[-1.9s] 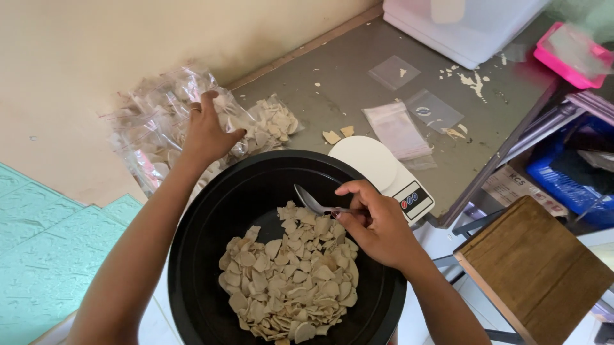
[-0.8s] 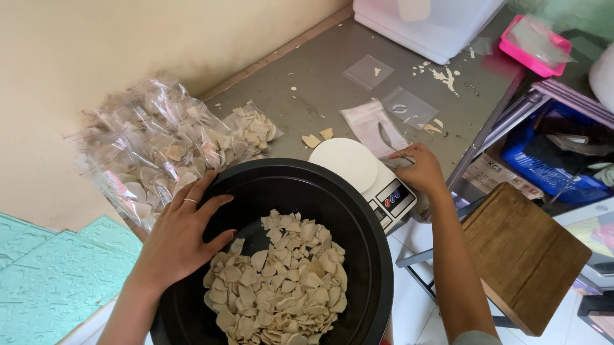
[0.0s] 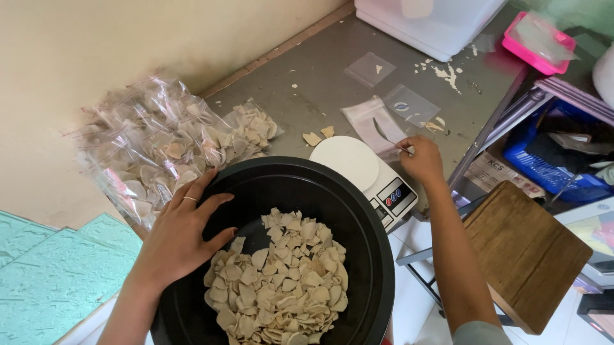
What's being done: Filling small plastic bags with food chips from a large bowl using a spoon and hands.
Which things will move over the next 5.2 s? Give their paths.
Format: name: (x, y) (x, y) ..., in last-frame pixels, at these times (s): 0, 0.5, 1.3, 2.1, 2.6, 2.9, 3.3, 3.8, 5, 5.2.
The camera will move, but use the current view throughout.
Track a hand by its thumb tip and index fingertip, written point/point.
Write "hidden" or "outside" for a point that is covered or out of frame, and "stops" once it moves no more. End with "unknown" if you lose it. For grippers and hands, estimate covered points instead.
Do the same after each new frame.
metal spoon: (391, 141) (385, 143) (384, 139) (440, 102) (399, 98) (287, 171) (271, 177) (276, 180) (269, 209) (266, 216)
small clear plastic bag: (375, 126) (374, 124) (374, 122) (387, 119) (333, 129) (264, 217) (259, 216) (259, 215) (254, 220) (257, 220)
left hand: (235, 230)/(232, 197) (234, 229)/(232, 199) (234, 229)/(232, 199) (232, 229)/(230, 198) (234, 220)/(218, 167) (266, 226)/(264, 169) (259, 226)/(264, 192) (258, 226)/(263, 188) (274, 236)/(270, 186) (271, 238)/(267, 180)
right hand: (401, 153)/(397, 149) (397, 151)/(392, 145) (393, 145)/(390, 142) (439, 119)/(441, 112) (379, 128)/(375, 116) (291, 190)/(289, 185) (285, 204)/(275, 188) (287, 193)/(283, 193) (276, 225)/(275, 217) (275, 230)/(263, 204)

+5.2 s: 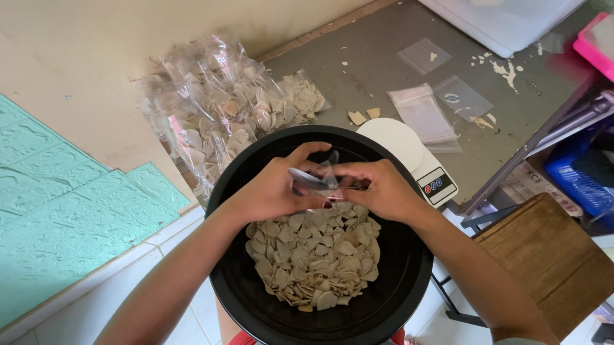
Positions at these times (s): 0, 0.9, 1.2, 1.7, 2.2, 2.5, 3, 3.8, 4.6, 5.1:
metal spoon: (322, 183) (333, 164) (341, 163) (348, 156) (332, 164) (333, 171) (321, 192) (313, 214) (362, 219) (377, 238)
small clear plastic bag: (319, 184) (316, 178) (318, 170) (319, 156) (313, 173) (314, 179) (317, 203) (323, 203) (314, 186) (308, 197)
left hand: (329, 204)/(331, 148) (311, 170)/(319, 146) (291, 142)/(300, 143) (305, 187)/(303, 124) (291, 156)/(297, 144) (305, 169)/(308, 149) (313, 210)/(342, 161) (312, 202)/(319, 190) (305, 190)/(307, 189) (310, 192)/(310, 190)
right hand: (330, 198)/(321, 171) (335, 183)/(330, 148) (336, 178)/(338, 140) (340, 170)/(345, 133) (338, 184)/(338, 146) (336, 188)/(333, 152) (328, 219)/(326, 195) (331, 217)/(325, 193) (377, 208)/(376, 215) (375, 246)/(375, 250)

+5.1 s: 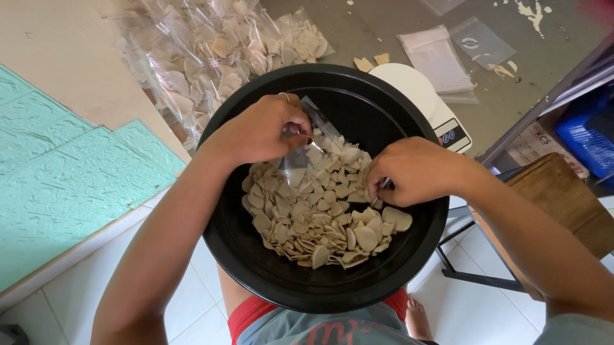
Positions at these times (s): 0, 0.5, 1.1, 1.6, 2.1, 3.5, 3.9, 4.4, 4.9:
metal spoon: (382, 190) (383, 174) (351, 119) (380, 141) (347, 178) (368, 134) (368, 121) (358, 111) (346, 160)
small clear plastic bag: (307, 146) (307, 146) (318, 143) (310, 130) (312, 127) (316, 132) (317, 150) (323, 139) (309, 122)
left hand: (310, 140)/(310, 138) (311, 145)/(310, 143) (311, 142)/(317, 142) (308, 137)/(313, 135) (311, 136)/(313, 131) (307, 141)/(312, 139) (316, 148)/(321, 146) (322, 148)/(325, 143) (310, 129)/(307, 126)
right hand: (380, 198)/(380, 203) (389, 167)/(391, 171) (368, 111)/(369, 116) (403, 130)/(410, 138) (363, 170)/(369, 168) (371, 112)/(397, 134) (378, 111)/(399, 124) (374, 115)/(377, 112) (362, 153)/(371, 146)

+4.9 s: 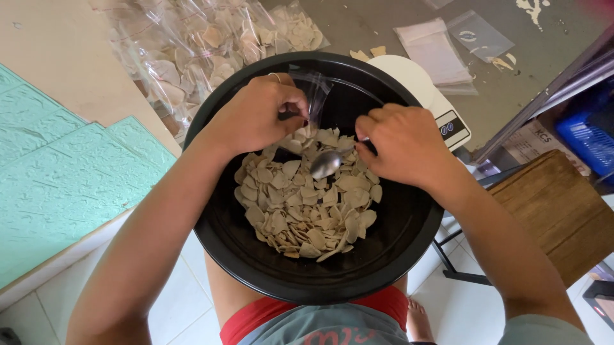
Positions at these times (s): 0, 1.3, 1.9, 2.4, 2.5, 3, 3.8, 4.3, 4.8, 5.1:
metal spoon: (342, 154) (337, 194) (335, 183) (363, 138) (367, 129) (363, 120) (372, 80) (341, 179) (339, 206) (337, 205)
small clear plastic bag: (304, 115) (312, 114) (309, 118) (300, 127) (302, 127) (319, 134) (307, 120) (302, 112) (310, 118) (312, 119)
left hand: (305, 122)/(302, 119) (311, 127)/(313, 126) (309, 126)/(309, 125) (304, 128)/(303, 126) (304, 131)/(302, 128) (314, 146)/(319, 143) (309, 134)/(313, 132) (303, 127)/(306, 127) (307, 135)/(311, 133) (308, 136)/(312, 136)
right hand: (359, 147)/(368, 140) (347, 185)/(347, 194) (344, 168)/(356, 174) (373, 103)/(398, 132) (385, 93)/(407, 123) (377, 105)/(398, 118) (410, 86)/(415, 87) (357, 167)/(361, 167) (347, 200)/(353, 198) (348, 193)/(355, 190)

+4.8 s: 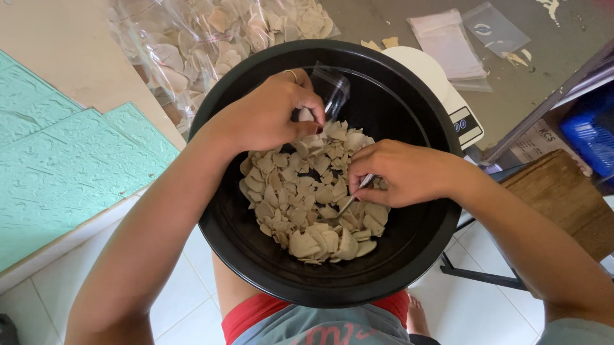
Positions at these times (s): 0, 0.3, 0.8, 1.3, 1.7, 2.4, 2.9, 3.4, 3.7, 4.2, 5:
metal spoon: (346, 203) (344, 203) (360, 161) (381, 107) (376, 101) (370, 124) (365, 105) (371, 96) (355, 150) (358, 167) (358, 191)
small clear plastic bag: (319, 110) (322, 112) (320, 112) (319, 119) (323, 132) (328, 135) (319, 136) (311, 132) (304, 114) (307, 115) (313, 120)
left hand: (316, 128)/(319, 126) (317, 129)/(320, 130) (313, 128)/(316, 128) (313, 134)/(322, 131) (318, 143)/(327, 142) (320, 146)/(326, 147) (319, 143)/(326, 142) (317, 122)/(322, 118) (306, 115)/(308, 114) (300, 115)/(305, 115) (308, 119)/(312, 119)
right hand: (355, 198)/(361, 196) (356, 191)/(364, 187) (366, 129)/(391, 146) (416, 72)/(421, 105) (400, 80)/(413, 103) (378, 113)/(400, 121) (386, 88)/(400, 101) (403, 75)/(414, 98) (360, 132)/(380, 134) (367, 158)/(379, 152) (355, 184)/(372, 174)

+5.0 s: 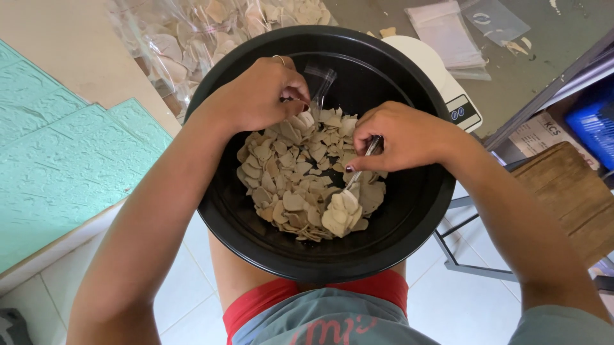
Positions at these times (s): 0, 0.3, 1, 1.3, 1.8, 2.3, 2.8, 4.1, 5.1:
metal spoon: (354, 177) (358, 143) (376, 86) (356, 96) (360, 104) (359, 106) (364, 100) (377, 73) (361, 90)
small clear plastic bag: (309, 107) (308, 108) (310, 117) (311, 124) (310, 127) (311, 126) (311, 126) (311, 121) (317, 116)
left hand: (304, 107)/(309, 107) (303, 106)/(306, 103) (311, 123)/(320, 125) (313, 125)/(319, 128) (304, 118)/(310, 117) (308, 123)/(315, 122) (306, 118)/(313, 119) (305, 118)/(312, 120) (309, 99)/(316, 103)
right hand: (351, 170)/(368, 160) (353, 110)/(383, 131) (393, 66)/(405, 88) (363, 96)/(382, 92) (374, 105)/(392, 104) (374, 105)/(389, 104) (374, 97)/(392, 96) (394, 70)/(410, 72) (373, 90)/(386, 94)

